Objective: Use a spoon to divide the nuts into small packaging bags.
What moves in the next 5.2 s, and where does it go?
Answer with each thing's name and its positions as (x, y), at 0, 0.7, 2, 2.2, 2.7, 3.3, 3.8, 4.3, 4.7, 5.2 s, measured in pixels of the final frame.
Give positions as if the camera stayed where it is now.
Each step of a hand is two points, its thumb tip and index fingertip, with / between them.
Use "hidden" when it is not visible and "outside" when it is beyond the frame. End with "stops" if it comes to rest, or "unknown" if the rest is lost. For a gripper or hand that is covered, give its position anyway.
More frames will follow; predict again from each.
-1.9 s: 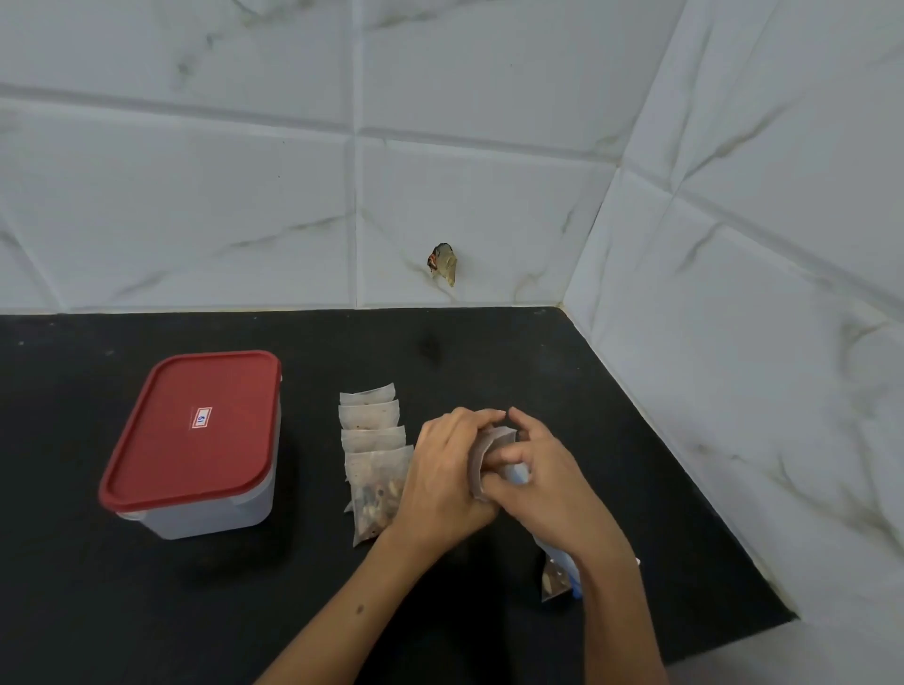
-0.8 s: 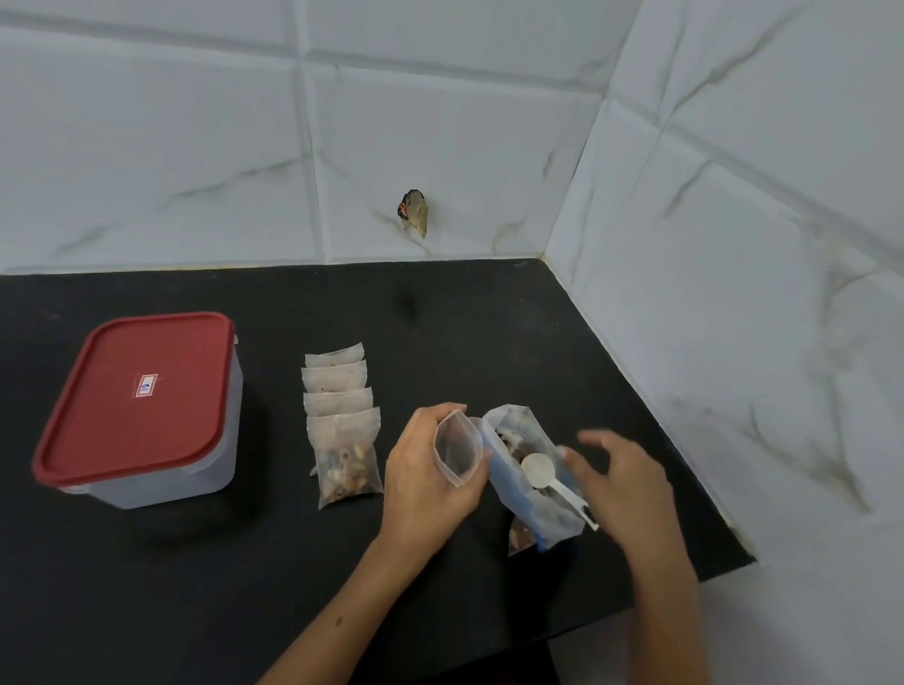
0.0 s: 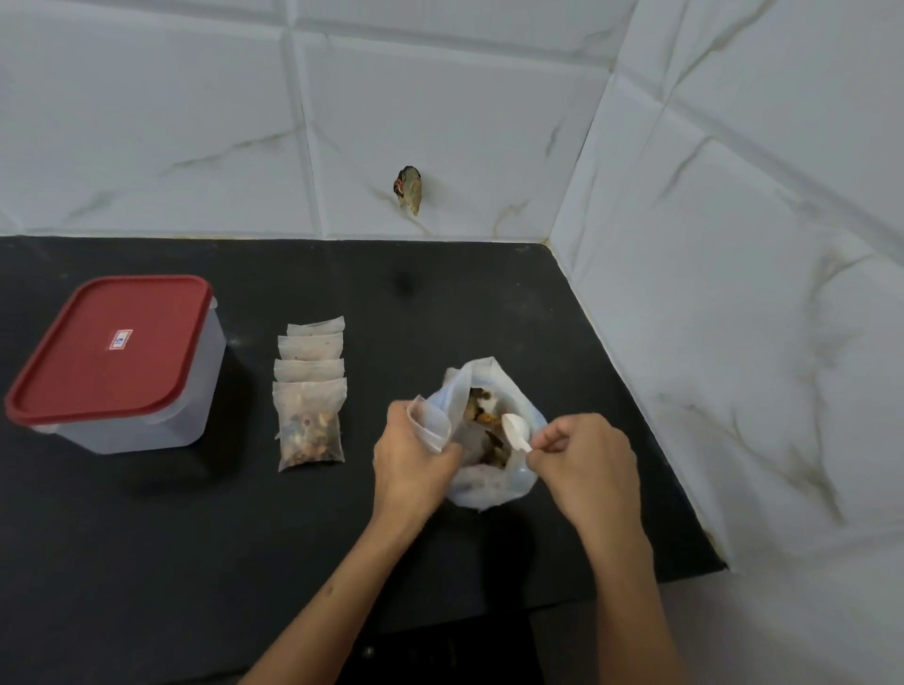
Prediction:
small clear zip bag: (429, 424) (421, 446) (446, 392) (445, 389) (440, 396) (468, 348) (450, 403) (459, 418) (456, 421) (448, 422)
white plastic measuring spoon: (520, 436) (517, 452) (553, 478) (578, 439) (516, 495) (503, 506) (531, 471) (501, 485) (505, 497) (535, 450)
large blue-rimmed plastic bag of nuts: (484, 435) (478, 458) (499, 453) (503, 453) (491, 465) (494, 453) (497, 455) (493, 458) (492, 464) (498, 467)
left hand: (455, 447)/(431, 410) (486, 448)/(420, 424) (474, 399)/(448, 375) (480, 398)/(442, 368) (464, 404)/(442, 395) (473, 370)/(457, 337) (504, 427)/(435, 388) (482, 449)/(442, 406) (482, 455)/(444, 407) (491, 450)/(438, 408)
right hand: (522, 453)/(526, 443) (529, 451)/(522, 429) (555, 501)/(540, 484) (595, 452)/(571, 436) (533, 507)/(522, 466) (523, 501)/(505, 486) (536, 477)/(527, 436) (517, 477)/(515, 466) (508, 499)/(510, 469) (539, 451)/(542, 417)

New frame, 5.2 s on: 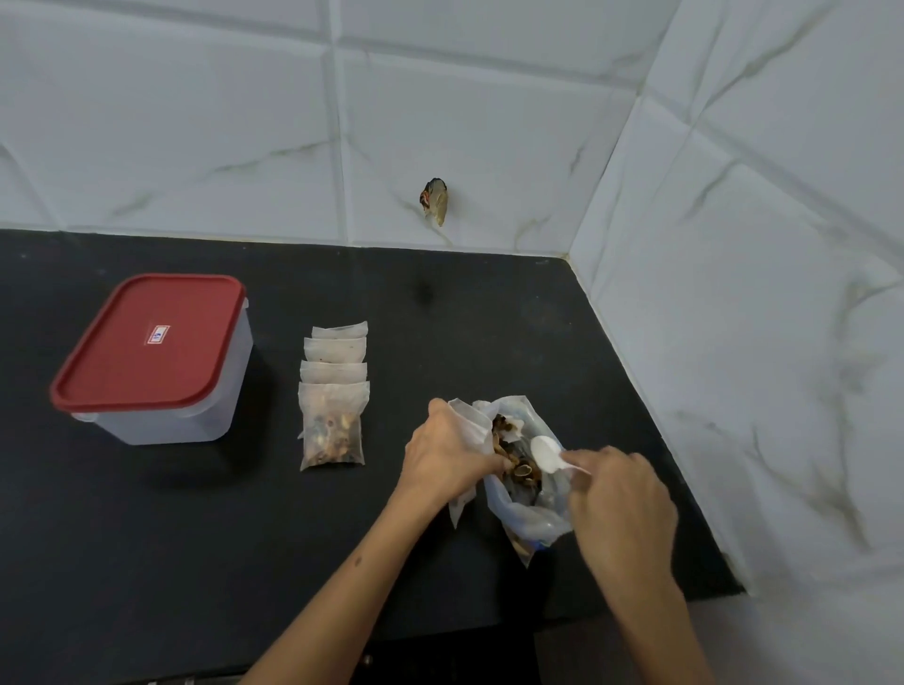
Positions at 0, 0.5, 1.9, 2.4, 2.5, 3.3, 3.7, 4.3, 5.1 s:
small clear zip bag: (469, 429) (470, 448) (486, 446) (487, 437) (511, 439) (543, 421) (535, 419) (480, 407) (484, 394)
white plastic measuring spoon: (557, 460) (541, 467) (548, 474) (569, 470) (580, 463) (560, 406) (545, 415) (568, 451) (548, 444)
large blue-rimmed plastic bag of nuts: (524, 475) (520, 470) (539, 476) (563, 497) (563, 497) (563, 497) (563, 497) (563, 497) (546, 452)
left hand: (511, 459)/(460, 414) (513, 455)/(501, 449) (524, 461)/(500, 440) (534, 452)/(485, 413) (542, 446)/(508, 408) (580, 423)/(543, 384) (569, 431)/(541, 394) (521, 417)/(477, 387) (509, 399)/(484, 395)
right hand: (560, 462)/(563, 429) (540, 477)/(553, 454) (563, 485)/(546, 471) (578, 484)/(566, 471) (590, 477)/(577, 465) (577, 433)/(592, 424) (558, 451)/(564, 431) (577, 455)/(571, 434) (559, 453)/(560, 436)

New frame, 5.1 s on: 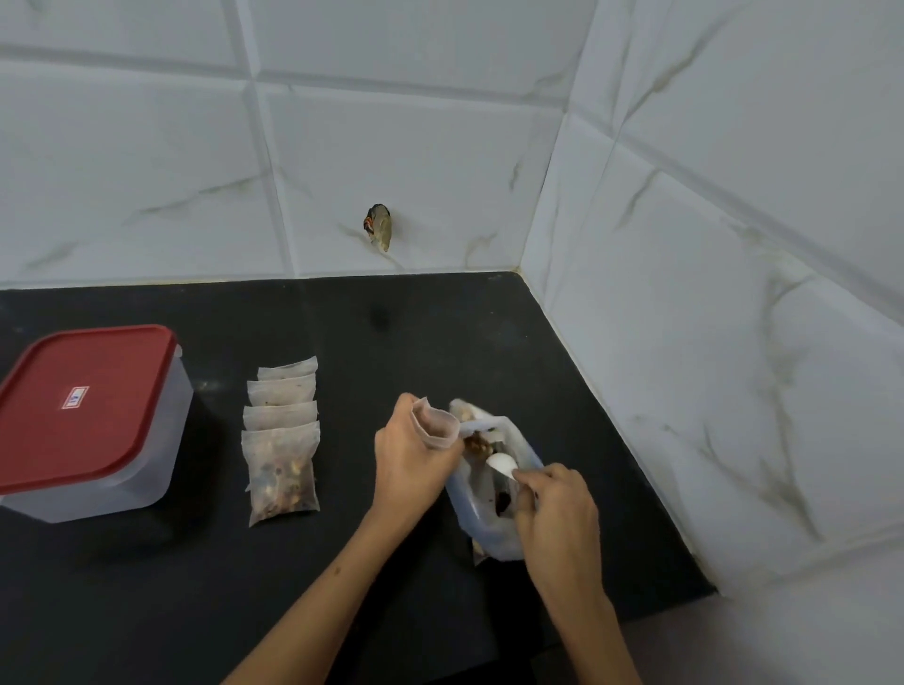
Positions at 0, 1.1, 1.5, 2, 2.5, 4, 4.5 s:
small clear zip bag: (435, 424) (434, 400) (452, 357) (433, 345) (409, 344) (402, 470) (406, 437)
white plastic measuring spoon: (507, 468) (482, 484) (483, 484) (486, 478) (476, 510) (476, 483) (497, 463)
large blue-rimmed plastic bag of nuts: (492, 486) (484, 469) (484, 470) (472, 465) (458, 455) (451, 451) (462, 467)
left hand: (462, 426)/(435, 425) (461, 401)/(437, 399) (477, 383)/(452, 354) (462, 367)/(436, 334) (431, 362)/(403, 330) (445, 481)/(414, 468) (438, 444)/(397, 423)
right hand: (519, 476)/(519, 458) (505, 488)/(482, 475) (506, 488)/(482, 468) (500, 498)/(483, 470) (499, 512)/(498, 497) (492, 488)/(480, 481) (509, 474)/(500, 463)

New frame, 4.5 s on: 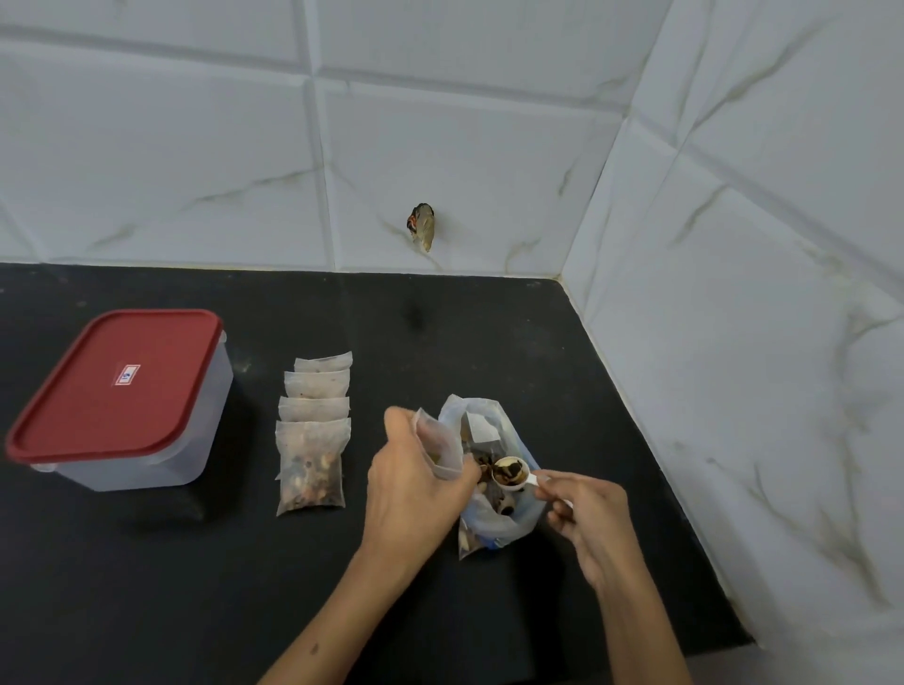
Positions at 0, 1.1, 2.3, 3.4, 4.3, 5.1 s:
small clear zip bag: (438, 443) (469, 416) (426, 472) (447, 477) (490, 434) (487, 431)
white plastic measuring spoon: (527, 477) (538, 404) (488, 466) (511, 493) (540, 428) (506, 427)
large blue-rimmed plastic bag of nuts: (492, 477) (492, 477) (471, 473) (494, 488) (503, 526) (503, 526)
left hand: (469, 453)/(430, 429) (503, 428)/(471, 406) (465, 497)/(443, 476) (486, 503)/(460, 478) (518, 452)/(486, 407) (529, 444)/(498, 407)
right hand: (539, 490)/(531, 479) (546, 414)/(542, 388) (502, 467)/(494, 449) (519, 505)/(507, 496) (555, 440)/(543, 423) (522, 450)/(518, 429)

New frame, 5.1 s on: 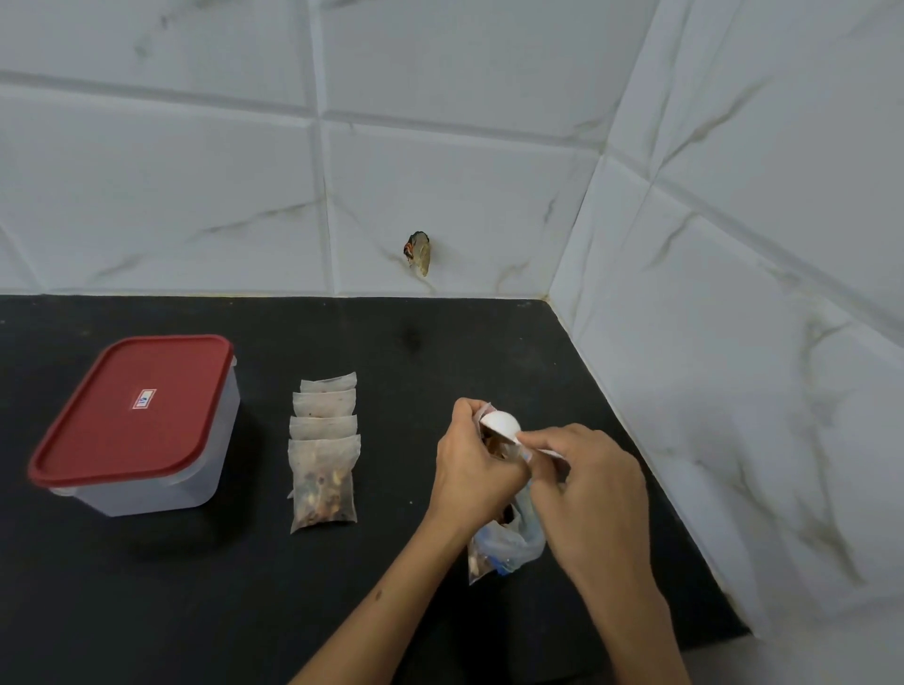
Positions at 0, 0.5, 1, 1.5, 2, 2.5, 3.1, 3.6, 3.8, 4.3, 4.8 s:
small clear zip bag: (496, 439) (500, 432) (506, 428) (514, 440) (503, 430) (496, 426) (496, 437) (485, 440) (483, 442) (451, 430) (405, 439)
white plastic measuring spoon: (514, 434) (536, 424) (541, 435) (548, 432) (535, 416) (515, 415) (527, 428) (527, 427) (526, 425) (527, 470) (551, 521)
left hand: (535, 450)/(505, 417) (542, 448)/(509, 410) (549, 453)/(516, 410) (553, 446)/(520, 415) (544, 436)/(506, 404) (537, 436)/(502, 400) (545, 446)/(508, 417) (528, 450)/(493, 414) (525, 450)/(495, 412) (482, 452)/(463, 415) (408, 367)/(421, 411)
right hand: (530, 454)/(526, 436) (543, 425)/(536, 412) (546, 420)/(542, 421) (533, 425)/(557, 431) (525, 415)/(552, 424) (530, 431)/(528, 411) (514, 434)/(537, 448) (501, 432)/(541, 440) (502, 436)/(539, 432) (537, 477)/(538, 463) (401, 442)/(408, 412)

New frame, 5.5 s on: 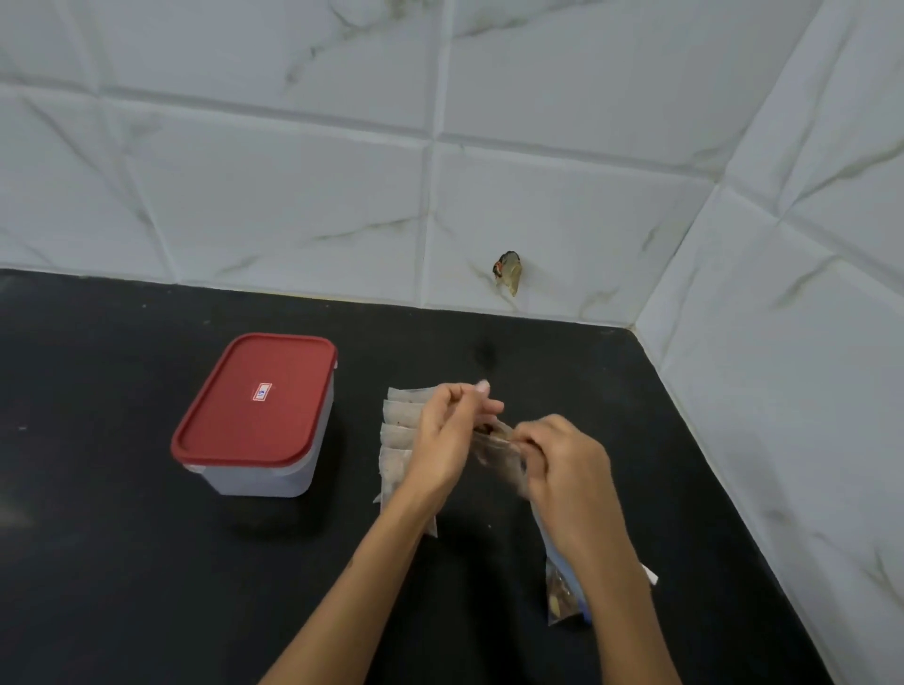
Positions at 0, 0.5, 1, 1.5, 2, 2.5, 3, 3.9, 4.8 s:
small clear zip bag: (497, 452) (496, 478) (493, 483) (459, 481) (445, 477) (447, 481) (458, 487) (422, 454) (426, 465)
left hand: (483, 384)/(488, 394) (478, 470)/(470, 442) (486, 455)/(489, 431) (453, 453)/(459, 434) (445, 461)/(450, 440) (451, 446)/(446, 443) (445, 432)/(462, 431) (410, 400)/(414, 414) (444, 433)/(410, 399)
right hand: (515, 442)/(503, 438) (515, 462)/(503, 454) (506, 469)/(507, 461) (477, 468)/(475, 448) (478, 452)/(468, 443) (488, 449)/(482, 439) (461, 462)/(463, 435) (456, 439)/(456, 431) (461, 432)/(451, 431)

